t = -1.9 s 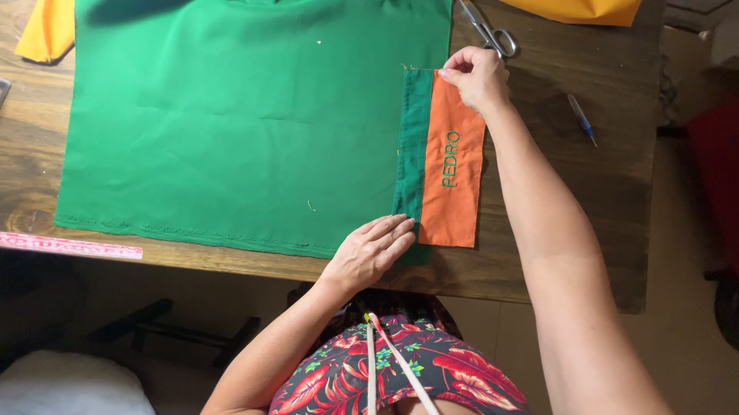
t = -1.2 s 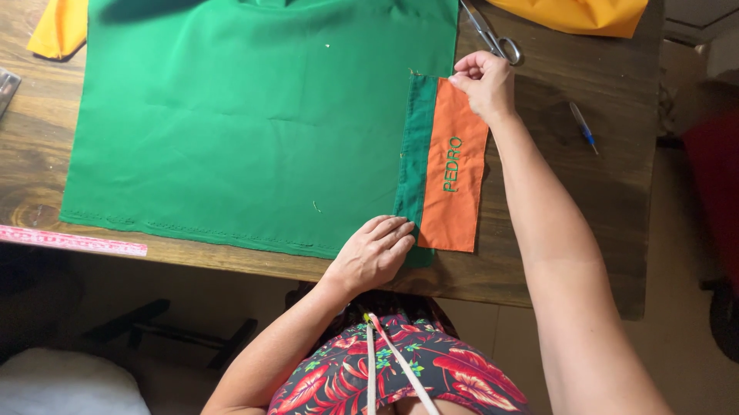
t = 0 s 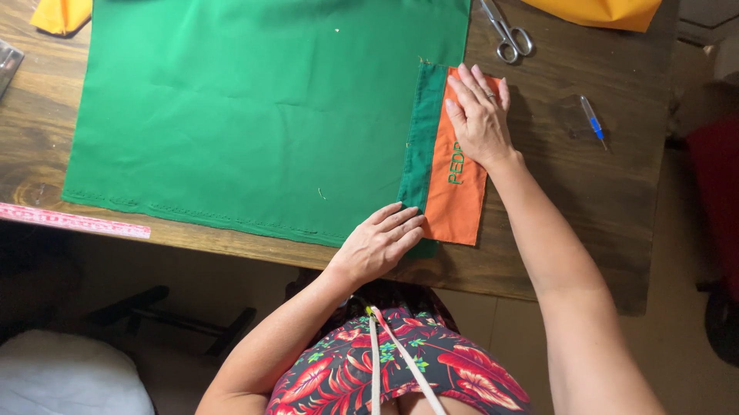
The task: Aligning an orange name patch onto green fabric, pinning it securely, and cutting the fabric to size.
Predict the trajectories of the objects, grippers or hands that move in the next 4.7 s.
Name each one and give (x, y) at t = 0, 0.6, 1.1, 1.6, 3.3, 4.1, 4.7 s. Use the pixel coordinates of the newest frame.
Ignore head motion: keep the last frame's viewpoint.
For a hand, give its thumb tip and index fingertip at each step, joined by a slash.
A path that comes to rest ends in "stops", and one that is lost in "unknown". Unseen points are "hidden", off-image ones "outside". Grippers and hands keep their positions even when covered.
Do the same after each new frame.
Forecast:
straight sewing pin: hidden hidden hidden hidden outside (460, 142) (460, 127)
left hand: (412, 238)/(421, 230) (412, 240)/(420, 231) (412, 239)/(421, 231) (436, 271)/(427, 228) outside (297, 245)/(308, 207) (451, 156)/(438, 122)
right hand: (449, 102)/(448, 79) (476, 72)/(478, 73) (475, 72)/(482, 73) (402, 124)/(419, 84) outside (477, 131)/(481, 135) (462, 128)/(465, 128)

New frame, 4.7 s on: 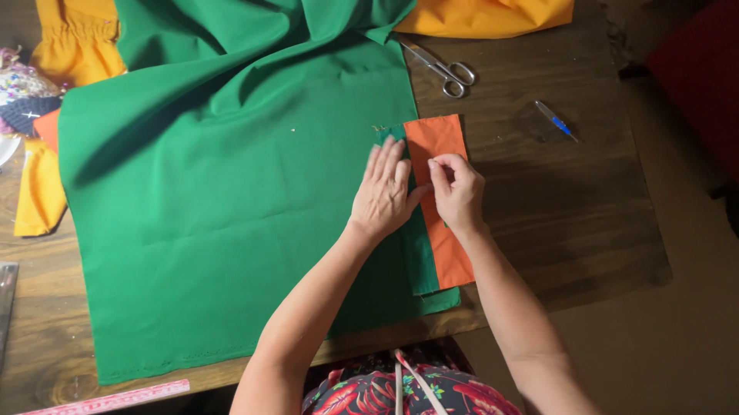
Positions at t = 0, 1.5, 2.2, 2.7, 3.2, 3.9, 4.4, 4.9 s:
straight sewing pin: (428, 161) (429, 165) (420, 165) (427, 151) (93, 82) (50, 82) hidden hidden
left hand: (431, 190)/(407, 163) (427, 175)/(414, 162) (421, 186)/(412, 157) (426, 186)/(416, 155) (100, 150)/(46, 139) (73, 113)/outside (74, 113)/outside (81, 113)/(5, 88)
right hand: (431, 162)/(434, 161) (434, 164)/(432, 162) (422, 163)/(429, 166) (441, 153)/(443, 153) (101, 86)/(106, 86) (57, 83)/(55, 86) (52, 94)/(41, 80) (36, 74)/(34, 75)

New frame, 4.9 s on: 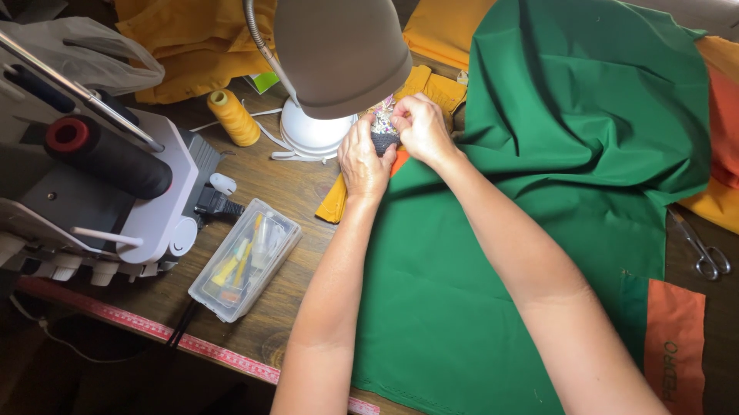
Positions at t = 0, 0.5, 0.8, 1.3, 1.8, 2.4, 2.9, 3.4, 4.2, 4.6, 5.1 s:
straight sewing pin: (391, 116) (435, 151) (661, 289) (680, 305) (676, 305) (670, 311) (652, 301) (673, 309) stops
left hand: (394, 150)/(372, 118) (391, 148)/(376, 125) (497, 188)/(500, 176) (676, 348)/(675, 309) (682, 348)/(676, 314) (683, 346)/(673, 315) (672, 347)/(663, 309) (674, 351)/(661, 312) (607, 403)/(590, 338) (471, 369)/(448, 305) (468, 371)/(448, 309)
right hand: (395, 117)/(395, 118) (443, 152)/(442, 153) (682, 286)/(682, 288) (690, 298)/(688, 298) (677, 303)/(682, 304) (675, 310)/(676, 311) (656, 301)/(661, 302) (678, 317)/(685, 303) (576, 325)/(558, 286) (409, 138)/(412, 125) (396, 125)/(398, 118)

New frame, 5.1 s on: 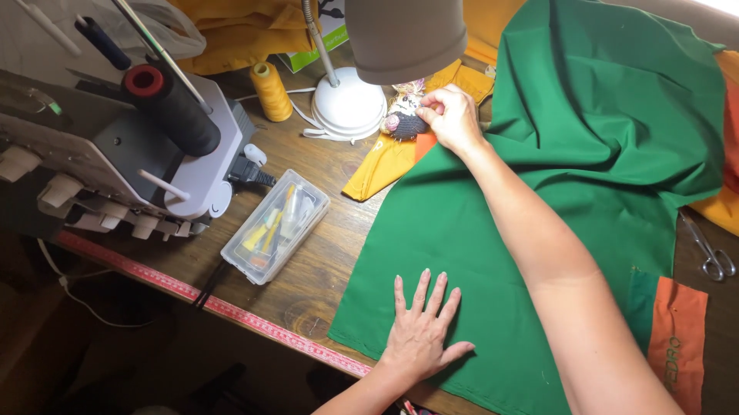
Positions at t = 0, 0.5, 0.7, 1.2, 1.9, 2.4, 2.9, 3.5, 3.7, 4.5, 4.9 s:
orange and green PEDRO name patch: (667, 352) (667, 352) (667, 352) (667, 352) (688, 372) (689, 376) (681, 368) stops
straight sewing pin: (418, 111) (437, 99) (553, 224) outside outside outside (716, 330) (711, 345) (681, 394) outside outside
left hand: (474, 349)/(458, 290) (476, 348)/(462, 290) (474, 353)/(463, 297) outside outside outside (704, 342)/(709, 303) (674, 378)/(674, 333) outside/(667, 398) outside outside
right hand: (418, 111)/(421, 104) (446, 101)/(457, 101) (563, 220)/(566, 228) outside outside outside (733, 343)/(735, 342) (738, 355)/(738, 358) (710, 411)/(705, 411) outside outside

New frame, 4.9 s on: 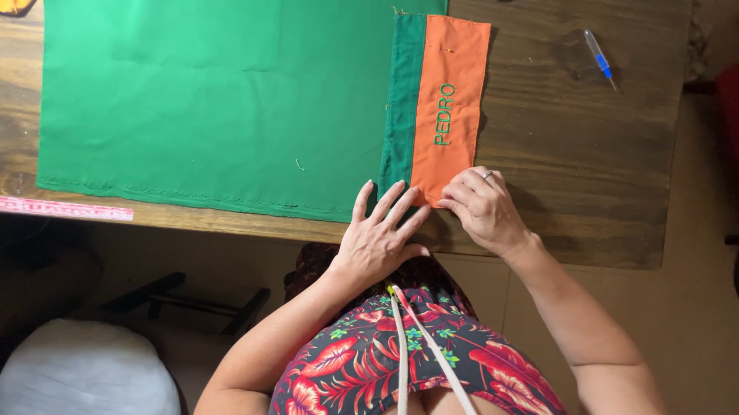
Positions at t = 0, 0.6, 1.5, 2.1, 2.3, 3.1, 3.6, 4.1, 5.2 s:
metal scissors: outside outside outside outside outside (502, 21) (503, 238) (364, 313) (347, 272)
left hand: (432, 254)/(431, 207) (432, 255)/(432, 208) (430, 256)/(417, 201) (432, 254)/(420, 197) (438, 257)/(422, 195) (347, 260)/(345, 256) (310, 261)/(312, 250) (314, 267)/(314, 258) (350, 223)/(356, 225)
right hand: (438, 201)/(446, 199) (434, 197)/(443, 199) (425, 195)/(433, 199) (445, 201)/(457, 194) (462, 207)/(473, 194) (518, 55)/(524, 40) (503, 280)/(524, 244) (373, 346)/(371, 330) (352, 289)/(355, 297)

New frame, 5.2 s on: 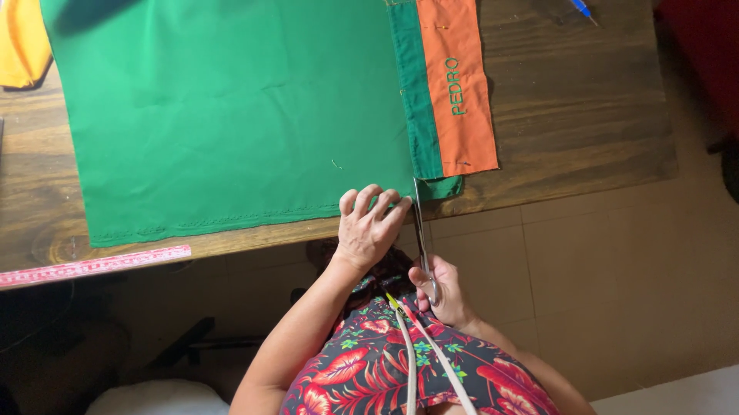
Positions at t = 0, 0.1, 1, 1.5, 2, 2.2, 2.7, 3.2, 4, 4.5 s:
metal scissors: (421, 242) (422, 243) (422, 225) (424, 201) (427, 193) (434, 185) (433, 174) (428, 166) (424, 155) (428, 137)
right hand: (411, 268)/(413, 276) (410, 271)/(413, 278) (410, 248)/(412, 257) (412, 222)/(411, 239) (408, 214)/(411, 232) (407, 202)/(409, 221) (402, 187)/(403, 209) (398, 180)/(397, 197) (391, 172)/(393, 189) (393, 155)/(397, 172)

